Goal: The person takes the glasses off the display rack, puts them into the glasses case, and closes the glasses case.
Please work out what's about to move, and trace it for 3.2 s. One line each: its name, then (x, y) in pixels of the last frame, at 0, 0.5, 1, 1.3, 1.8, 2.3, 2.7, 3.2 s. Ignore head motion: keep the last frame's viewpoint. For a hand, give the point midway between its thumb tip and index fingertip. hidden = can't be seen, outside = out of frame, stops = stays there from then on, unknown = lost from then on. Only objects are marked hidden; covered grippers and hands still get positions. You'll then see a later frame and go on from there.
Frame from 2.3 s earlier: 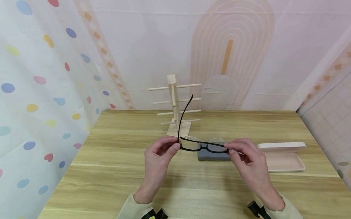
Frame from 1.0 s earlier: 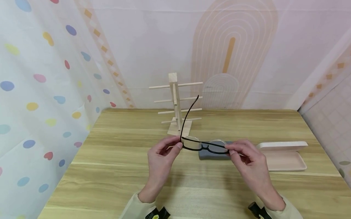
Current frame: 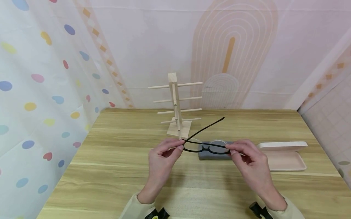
black-framed glasses: (206, 148) (206, 148) (206, 148) (206, 148) (208, 150) (210, 151) (213, 151) (220, 151)
left hand: (175, 144) (175, 145) (176, 146) (176, 147) (177, 149) (180, 149) (183, 148) (188, 147)
right hand: (221, 149) (221, 149) (221, 149) (221, 149) (222, 150) (224, 151) (227, 151) (235, 150)

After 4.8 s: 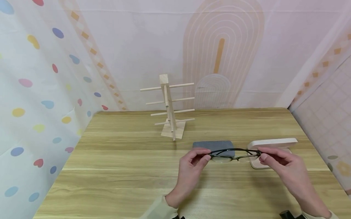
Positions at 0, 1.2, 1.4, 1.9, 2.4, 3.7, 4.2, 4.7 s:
black-framed glasses: (235, 156) (257, 157) (260, 156) (263, 155) (267, 155) (275, 154) (274, 155) (272, 155)
left hand: (203, 154) (223, 152) (226, 152) (230, 151) (234, 151) (245, 156) stops
right hand: (249, 151) (269, 149) (272, 148) (275, 148) (280, 148) (285, 148) (283, 149) (281, 150)

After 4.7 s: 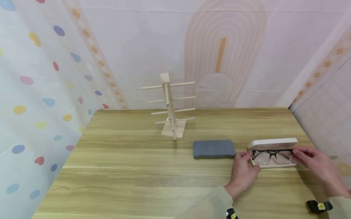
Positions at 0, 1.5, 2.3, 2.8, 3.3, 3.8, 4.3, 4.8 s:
left hand: (245, 157) (248, 157) (246, 139) (249, 140) (250, 142) (250, 145) (251, 149) (251, 151)
right hand: (282, 150) (288, 145) (284, 138) (281, 140) (283, 141) (283, 144) (282, 148) (283, 151)

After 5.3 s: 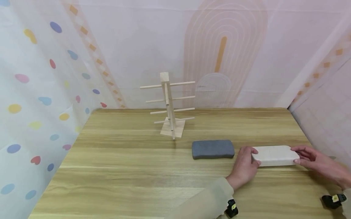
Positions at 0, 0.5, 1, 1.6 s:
right hand: (282, 154) (283, 157) (283, 151) (278, 145)

